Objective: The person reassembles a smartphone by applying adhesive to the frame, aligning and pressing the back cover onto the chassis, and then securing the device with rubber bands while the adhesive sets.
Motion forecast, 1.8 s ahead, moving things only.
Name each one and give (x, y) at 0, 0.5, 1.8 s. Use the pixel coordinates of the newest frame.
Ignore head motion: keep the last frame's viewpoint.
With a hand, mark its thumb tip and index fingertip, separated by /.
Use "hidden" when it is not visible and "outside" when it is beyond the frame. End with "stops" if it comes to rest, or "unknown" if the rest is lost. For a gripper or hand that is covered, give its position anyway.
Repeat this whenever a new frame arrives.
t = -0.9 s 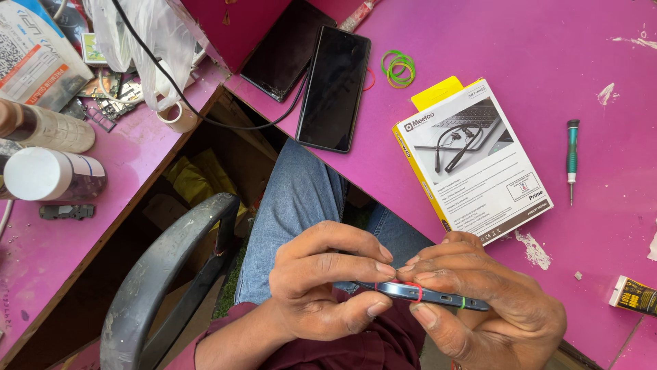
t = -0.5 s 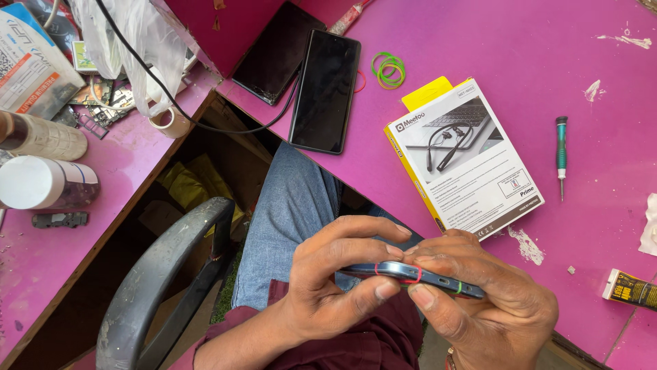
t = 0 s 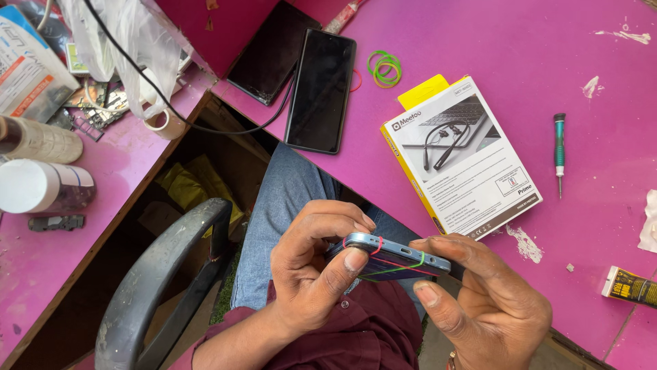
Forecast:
blue smartphone wrapped with rubber bands: (388, 261) (387, 256) (352, 247)
left hand: (359, 255)/(360, 234) (367, 242)/(369, 228) (337, 215)/(346, 204)
right hand: (421, 282)/(441, 239) (412, 265)/(431, 224) (389, 80)/(388, 68)

